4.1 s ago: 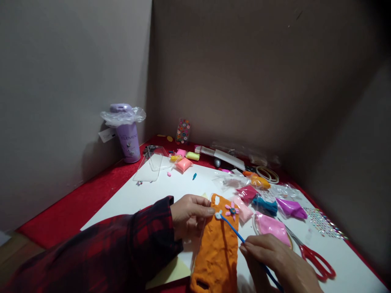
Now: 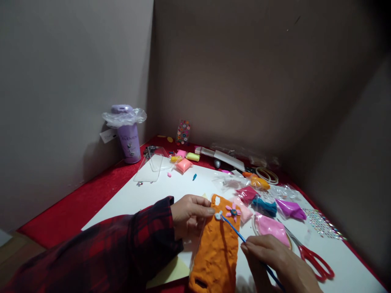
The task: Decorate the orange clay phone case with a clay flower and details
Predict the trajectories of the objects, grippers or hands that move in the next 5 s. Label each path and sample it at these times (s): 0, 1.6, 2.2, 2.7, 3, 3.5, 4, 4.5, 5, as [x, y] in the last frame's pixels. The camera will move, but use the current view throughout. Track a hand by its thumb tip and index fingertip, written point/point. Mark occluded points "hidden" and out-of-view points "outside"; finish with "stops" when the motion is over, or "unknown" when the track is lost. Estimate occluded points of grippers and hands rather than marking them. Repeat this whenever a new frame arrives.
blue sculpting tool: [247, 244] [248, 244] [248, 235] [254, 232] [248, 233] [245, 233] stops
left hand: [220, 214]/[215, 214] [218, 211]/[217, 213] [218, 208]/[215, 211] [219, 207]/[217, 209] [219, 207]/[216, 210] [218, 209]/[217, 210] [215, 211]/[218, 208] [215, 210]/[217, 209] [215, 207]/[215, 208]
right hand: [252, 249]/[247, 249] [252, 250]/[253, 255] [250, 244]/[255, 245] [256, 239]/[252, 229] [248, 240]/[247, 238] [246, 240]/[245, 235] [246, 238]/[243, 234] [245, 239]/[243, 232] [245, 237]/[243, 229]

